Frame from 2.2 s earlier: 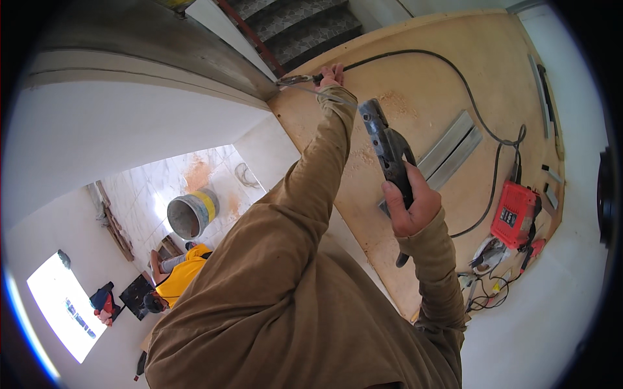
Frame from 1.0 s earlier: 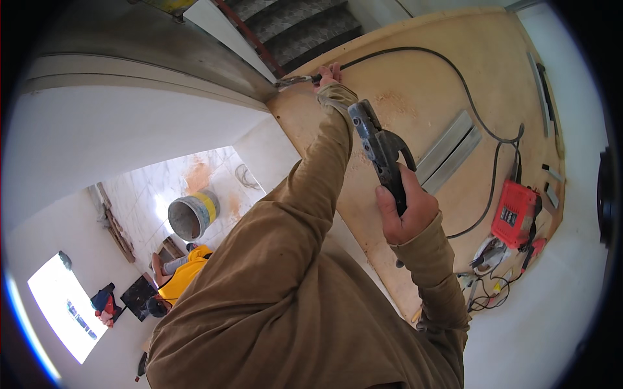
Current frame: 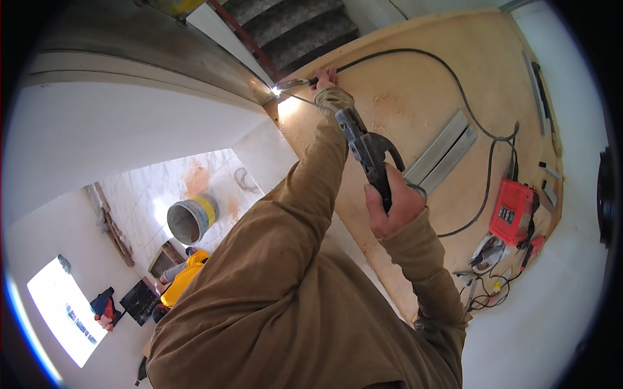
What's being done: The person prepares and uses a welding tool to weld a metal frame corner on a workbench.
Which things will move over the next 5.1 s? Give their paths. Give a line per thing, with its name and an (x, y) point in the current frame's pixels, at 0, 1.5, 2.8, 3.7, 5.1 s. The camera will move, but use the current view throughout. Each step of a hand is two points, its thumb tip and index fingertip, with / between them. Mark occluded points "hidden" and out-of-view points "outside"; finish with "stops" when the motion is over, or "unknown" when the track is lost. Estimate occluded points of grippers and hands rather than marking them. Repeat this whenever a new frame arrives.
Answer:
black welding electrode holder with rod: (370, 156) (386, 151) (376, 153) stops
right hand: (373, 191)/(385, 164) (383, 180)/(391, 164) stops

